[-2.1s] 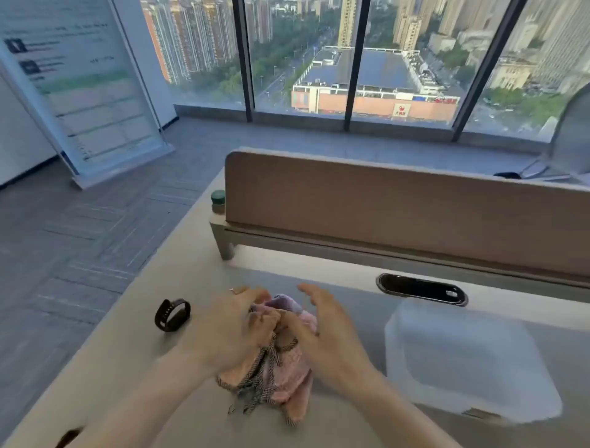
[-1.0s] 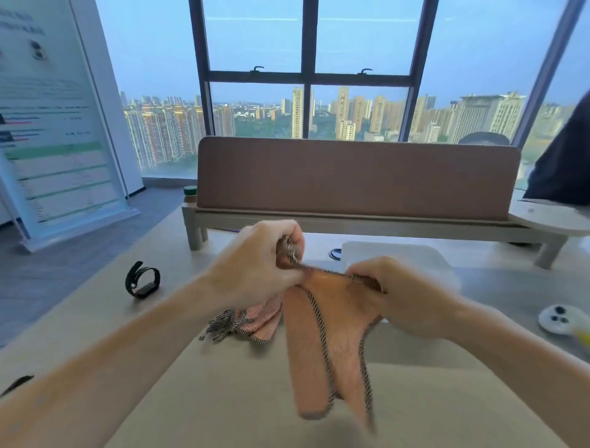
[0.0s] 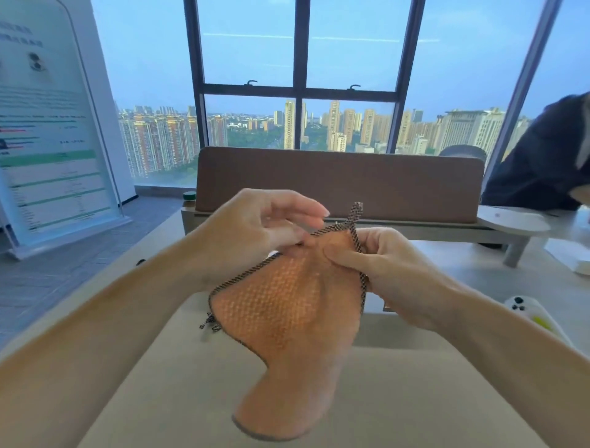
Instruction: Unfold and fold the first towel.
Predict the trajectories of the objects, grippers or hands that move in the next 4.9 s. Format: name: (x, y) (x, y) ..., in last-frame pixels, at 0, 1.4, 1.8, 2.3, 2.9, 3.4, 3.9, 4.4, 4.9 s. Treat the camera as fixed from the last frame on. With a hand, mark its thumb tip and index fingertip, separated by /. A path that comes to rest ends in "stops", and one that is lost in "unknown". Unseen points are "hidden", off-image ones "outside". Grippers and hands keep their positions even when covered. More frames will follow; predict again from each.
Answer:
orange towel with checkered trim: (295, 319) (321, 402) (324, 400) (325, 372) (320, 349) (320, 353) stops
left hand: (308, 234)/(327, 215) (317, 392)/(303, 338) outside (254, 377)/(266, 364) (270, 324)/(265, 327) (270, 329)/(264, 323) (263, 330)/(265, 327) (309, 350)/(305, 318) (283, 339)/(271, 330)
right hand: (321, 247)/(312, 256) (325, 385)/(326, 338) outside (395, 379)/(378, 354) (366, 319)/(367, 322) (364, 339)/(370, 326) (364, 328)/(367, 320) (328, 332)/(328, 310) (333, 356)/(343, 320)

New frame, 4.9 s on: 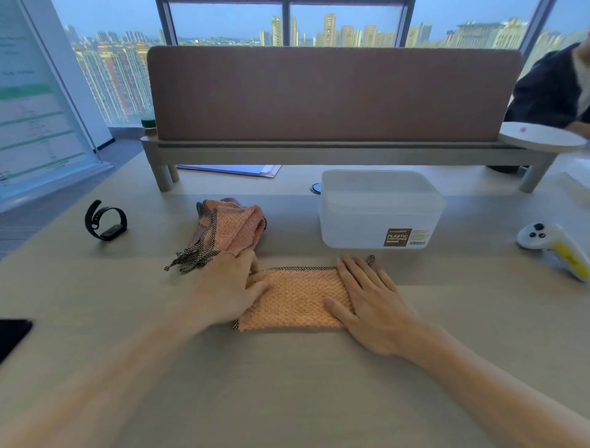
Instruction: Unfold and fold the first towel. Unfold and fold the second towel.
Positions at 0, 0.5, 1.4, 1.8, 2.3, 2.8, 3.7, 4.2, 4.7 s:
orange towel with checkered trim: (309, 297) (346, 294) (351, 299) (353, 298) (353, 296) (344, 296) (421, 286) (437, 292) (437, 292)
pink towel with checkered trim: (231, 227) (231, 227) (231, 227) (231, 227) (231, 227) (231, 227) (227, 224) (335, 283) (264, 225)
left hand: (270, 281)/(256, 272) (345, 244)/(329, 239) (364, 258)/(354, 262) (359, 251)/(356, 255) (361, 299)/(361, 259) (350, 299)/(348, 258) (221, 195)/(223, 202) (299, 165)/(290, 182) (295, 123)/(323, 131)
right hand: (327, 297)/(339, 257) (358, 257)/(356, 257) (369, 290)/(381, 290) (378, 294)/(382, 288) (344, 289)/(345, 252) (331, 292)/(332, 252) (406, 273)/(404, 229) (294, 205)/(283, 201) (308, 151)/(294, 156)

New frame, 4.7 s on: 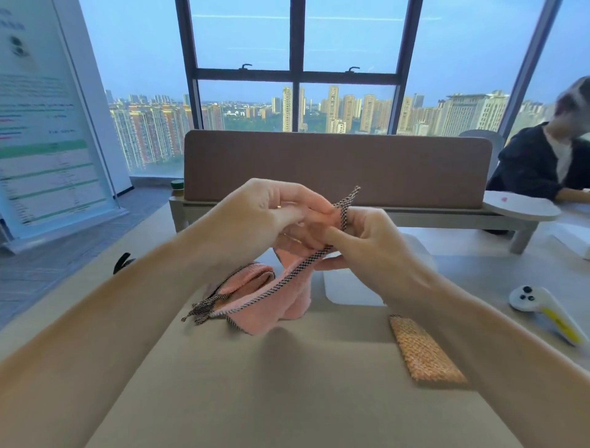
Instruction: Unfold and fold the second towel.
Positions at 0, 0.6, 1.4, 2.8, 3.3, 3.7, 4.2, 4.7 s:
pink towel with checkered trim: (281, 291) (323, 307) (302, 397) (306, 361) (304, 355) (304, 354) (299, 359) (335, 358)
left hand: (306, 212)/(328, 217) (248, 291)/(248, 299) (270, 326)/(270, 309) (248, 335)/(250, 326) (253, 324)/(249, 328) (301, 357)/(296, 322) (263, 349)/(254, 340) (331, 304)/(331, 307)
right hand: (315, 231)/(305, 233) (403, 217)/(379, 247) (349, 310)/(350, 291) (367, 327)/(363, 335) (352, 320)/(354, 323) (300, 345)/(303, 311) (284, 369)/(296, 319) (347, 316)/(339, 306)

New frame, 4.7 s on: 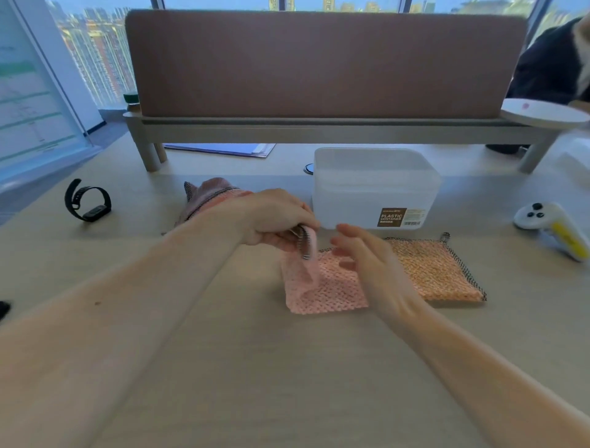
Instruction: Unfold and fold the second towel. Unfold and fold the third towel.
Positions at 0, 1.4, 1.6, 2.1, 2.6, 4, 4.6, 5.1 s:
pink towel with checkered trim: (323, 282) (319, 281) (333, 266) (436, 255) (430, 263) stops
purple towel with checkered trim: (207, 192) (207, 192) (207, 192) (207, 192) (207, 192) (191, 177) (306, 210) (291, 275)
left hand: (318, 225)/(318, 228) (313, 271)/(298, 266) (342, 242)/(342, 241) (417, 234)/(394, 226) (434, 242)/(419, 213) (227, 114)/(223, 116) (272, 217)/(275, 212) (273, 229)/(265, 242)
right hand: (335, 236)/(327, 227) (321, 277)/(327, 239) (330, 263)/(343, 220) (448, 235)/(461, 214) (452, 235)/(472, 208) (223, 140)/(234, 88) (342, 134)/(332, 139) (341, 207)/(334, 182)

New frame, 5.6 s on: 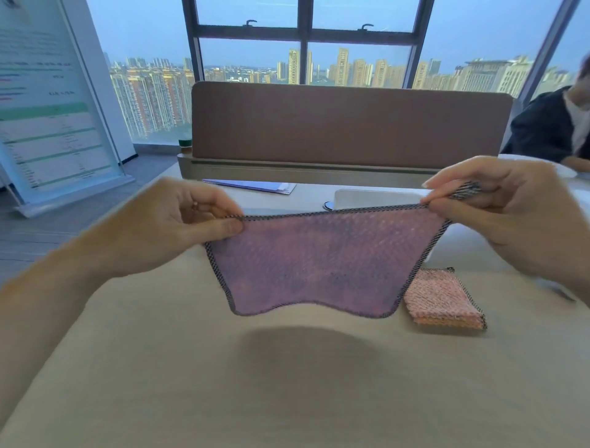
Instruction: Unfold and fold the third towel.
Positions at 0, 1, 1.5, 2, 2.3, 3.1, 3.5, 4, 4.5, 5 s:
purple towel with checkered trim: (318, 260) (314, 328) (315, 313) (314, 306) (314, 301) (314, 300) (309, 300) (307, 301) (307, 302) (328, 298)
right hand: (432, 206)/(428, 185) (385, 406)/(382, 387) (413, 358)/(384, 351) (397, 303)/(392, 303) (382, 279)/(379, 281) (364, 273)/(365, 255) (305, 307)/(311, 268) (331, 304)/(341, 267) (290, 311)/(300, 271) (326, 289)/(336, 249)

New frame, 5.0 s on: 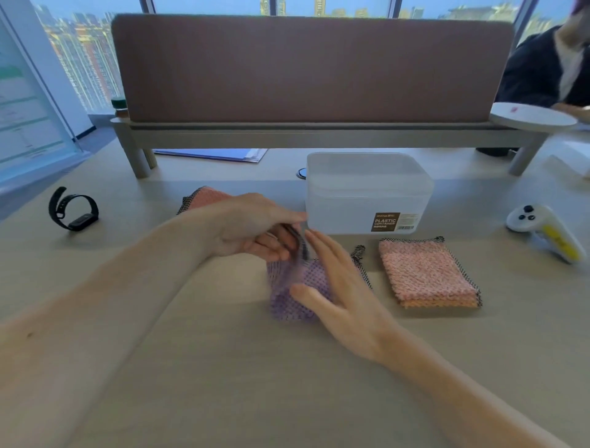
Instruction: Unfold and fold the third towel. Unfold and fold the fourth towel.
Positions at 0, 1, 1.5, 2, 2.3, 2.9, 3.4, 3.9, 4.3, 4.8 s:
purple towel with checkered trim: (300, 286) (325, 285) (332, 299) (311, 291) (314, 288) (450, 248) (445, 262) (436, 273) (422, 261) (422, 261)
left hand: (307, 221)/(300, 237) (339, 247)/(332, 252) (331, 288)/(333, 246) (298, 270)/(279, 252) (321, 275)/(314, 273) (421, 229)/(392, 203) (414, 248)/(402, 221) (418, 264)/(420, 234) (207, 225)/(211, 219) (191, 215)/(186, 218)
right hand: (292, 282)/(306, 227) (350, 284)/(356, 260) (315, 260)/(317, 230) (312, 281)/(324, 243) (317, 282)/(325, 240) (454, 234)/(470, 204) (443, 243)/(461, 203) (424, 256)/(419, 230) (430, 248)/(428, 217) (355, 229)/(354, 206)

